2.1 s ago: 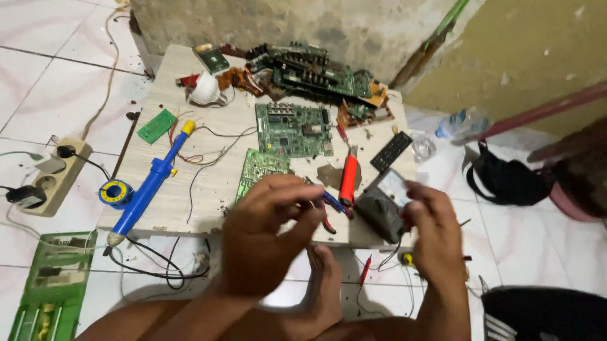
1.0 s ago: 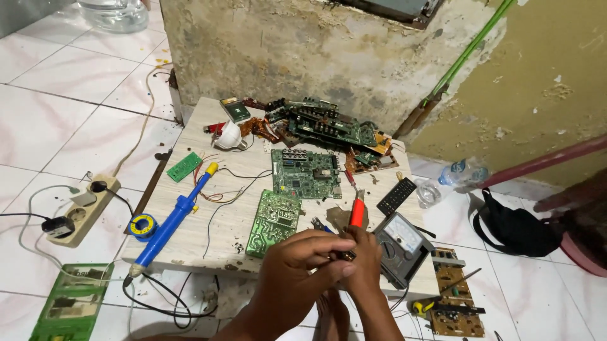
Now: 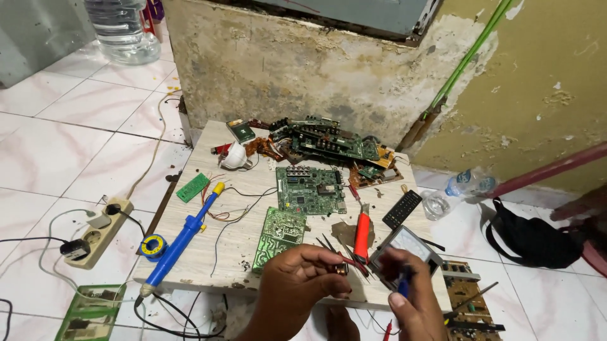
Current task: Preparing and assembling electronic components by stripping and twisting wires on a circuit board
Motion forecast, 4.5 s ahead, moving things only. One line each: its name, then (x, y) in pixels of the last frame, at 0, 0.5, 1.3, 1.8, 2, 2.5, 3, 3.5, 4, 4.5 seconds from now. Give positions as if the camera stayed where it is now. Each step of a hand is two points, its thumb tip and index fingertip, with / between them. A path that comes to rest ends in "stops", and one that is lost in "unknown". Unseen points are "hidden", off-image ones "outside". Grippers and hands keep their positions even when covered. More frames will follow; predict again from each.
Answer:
blue-handled wire cutters: (404, 282) (370, 289) (366, 291) (372, 290) (369, 288) (363, 288) (361, 291) (362, 298) (355, 305) (357, 300)
small dark electronic component: (340, 269) (346, 276) (350, 280) (355, 279) (348, 268) (349, 271) (350, 272) (349, 271) stops
left hand: (343, 286)/(338, 265) (351, 291)/(344, 274) (350, 291)/(352, 276) (352, 288)/(356, 276) (344, 276)/(350, 268) (347, 279)/(351, 268) (349, 284)/(350, 269) (346, 280)/(351, 271) (342, 276)/(350, 271) (342, 278)/(349, 266)
right hand: (392, 304)/(387, 254) (369, 304)/(360, 266) (370, 310)/(355, 279) (375, 306)/(362, 279) (377, 308)/(360, 276) (372, 309)/(357, 283) (371, 304)/(352, 289) (369, 297)/(347, 309) (370, 290)/(346, 310) (367, 298)/(342, 312)

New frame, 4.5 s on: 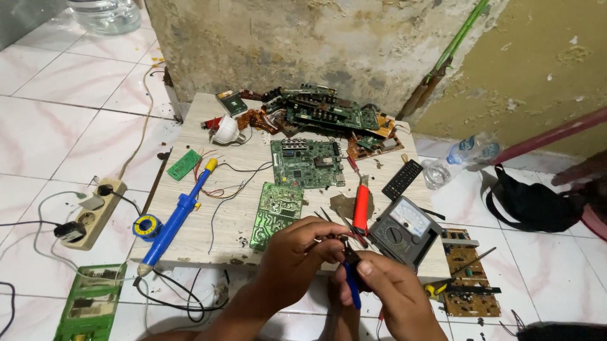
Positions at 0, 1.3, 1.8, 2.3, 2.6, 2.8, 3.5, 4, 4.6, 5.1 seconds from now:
blue-handled wire cutters: (352, 271) (349, 282) (363, 273) (444, 277) (406, 275) (420, 253) (352, 280) (343, 279) (359, 282) (359, 282)
small dark electronic component: (341, 239) (336, 246) (326, 236) (324, 230) (319, 218) (314, 232) (329, 269) stops
left hand: (338, 247)/(345, 235) (339, 257)/(334, 243) (323, 246)/(321, 231) (321, 240)/(317, 226) (317, 230)/(317, 216) (315, 237)/(315, 228) (329, 274)/(332, 268) stops
right hand: (364, 266)/(340, 280) (360, 271)/(339, 292) (380, 279)/(356, 265) (456, 299)/(438, 262) (432, 278)/(400, 257) (439, 262)/(427, 244) (360, 291)/(358, 279) (346, 292)/(349, 278) (354, 291)/(364, 275) (356, 291)/(364, 273)

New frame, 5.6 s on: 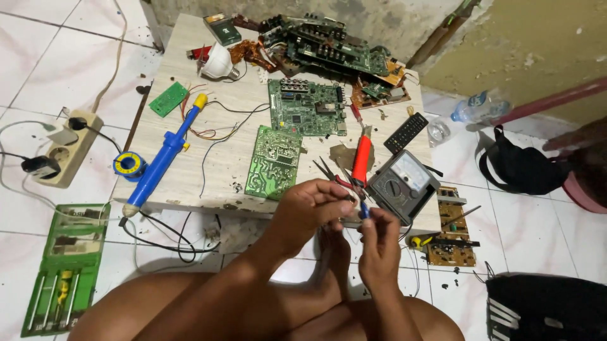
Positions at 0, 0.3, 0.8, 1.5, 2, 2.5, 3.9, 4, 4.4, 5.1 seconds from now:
blue-handled wire cutters: (364, 211) (359, 229) (365, 229) (370, 236) stops
small dark electronic component: (349, 199) (355, 207) (351, 207) (350, 209) (350, 212) (346, 208) (353, 213) stops
left hand: (345, 210)/(345, 199) (348, 216)/(351, 204) (342, 216)/(347, 203) (346, 218)/(352, 204) (344, 221)/(352, 209) (344, 217)/(345, 206) (350, 226)/(348, 218) (350, 226)/(348, 217) (350, 224)/(349, 214) (349, 228)/(349, 223)
right hand: (367, 225)/(370, 212) (347, 230)/(358, 213) (378, 233)/(367, 215) (360, 241)/(369, 217) (360, 242)/(362, 220) (363, 240)/(367, 218) (361, 239)/(364, 226) (362, 239)/(365, 225) (361, 240)/(369, 218) (360, 241)/(365, 224)

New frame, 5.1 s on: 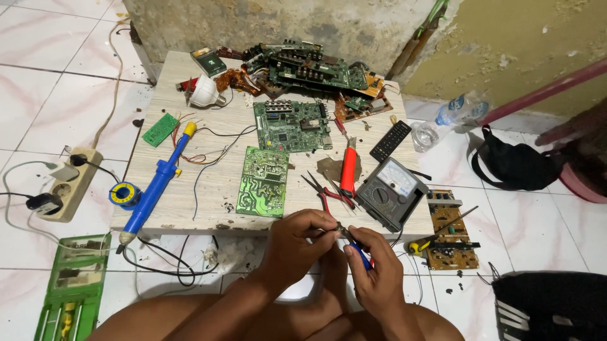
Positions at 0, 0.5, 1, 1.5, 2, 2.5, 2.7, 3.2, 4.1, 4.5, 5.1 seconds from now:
left hand: (334, 238)/(332, 233) (334, 235)/(332, 230) (335, 233)/(332, 227) (330, 226)/(336, 216) (329, 223)/(335, 212) (332, 228)/(338, 214) (333, 229)/(338, 218) (331, 227)/(336, 219) (332, 232)/(336, 222) (331, 232)/(333, 224) (327, 228)/(332, 222)

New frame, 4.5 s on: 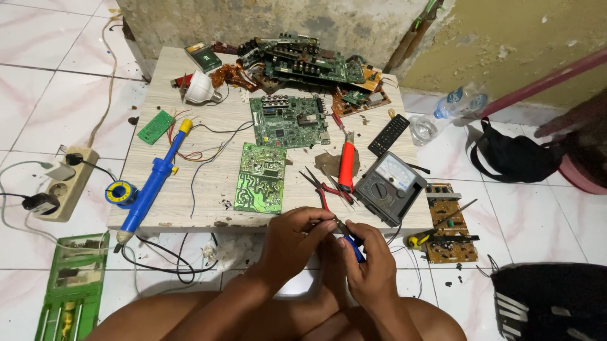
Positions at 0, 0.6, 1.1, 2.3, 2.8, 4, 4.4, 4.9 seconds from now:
left hand: (329, 228)/(332, 220) (325, 224)/(330, 218) (322, 216)/(331, 210) (325, 223)/(333, 223) (322, 221)/(331, 222) (325, 225)/(331, 217) stops
right hand: (342, 244)/(349, 227) (343, 244)/(343, 229) (344, 244)/(348, 222) (348, 249)/(343, 238) (346, 246)/(339, 245) (344, 244)/(353, 220) stops

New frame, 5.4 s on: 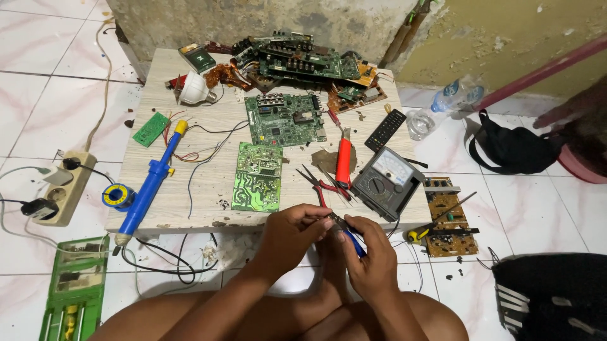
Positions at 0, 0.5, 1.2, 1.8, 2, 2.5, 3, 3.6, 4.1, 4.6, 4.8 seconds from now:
blue-handled wire cutters: (350, 236) (363, 235) (378, 226) (318, 230) (319, 212) (308, 216) (299, 219) (298, 221) (289, 223) stops
small dark electronic component: (329, 217) (310, 212) (279, 196) (305, 191) (314, 199) (319, 197) hidden hidden (232, 160) hidden hidden
left hand: (327, 227)/(329, 216) (304, 223)/(307, 212) (275, 199)/(277, 194) (297, 197)/(301, 184) (305, 208)/(313, 194) (308, 209)/(317, 192) (270, 213)/(280, 187) (212, 180)/(216, 155) (222, 179)/(230, 160) (231, 183)/(238, 170) (234, 180)/(239, 168)
right hand: (341, 238)/(348, 220) (342, 238)/(349, 220) (356, 229)/(366, 217) (306, 236)/(309, 214) (307, 230)/(309, 212) (305, 221)/(306, 210) (302, 226)/(318, 199) (324, 208)/(328, 191) (316, 190)/(337, 182) (325, 174)/(336, 151) (334, 168)/(339, 157)

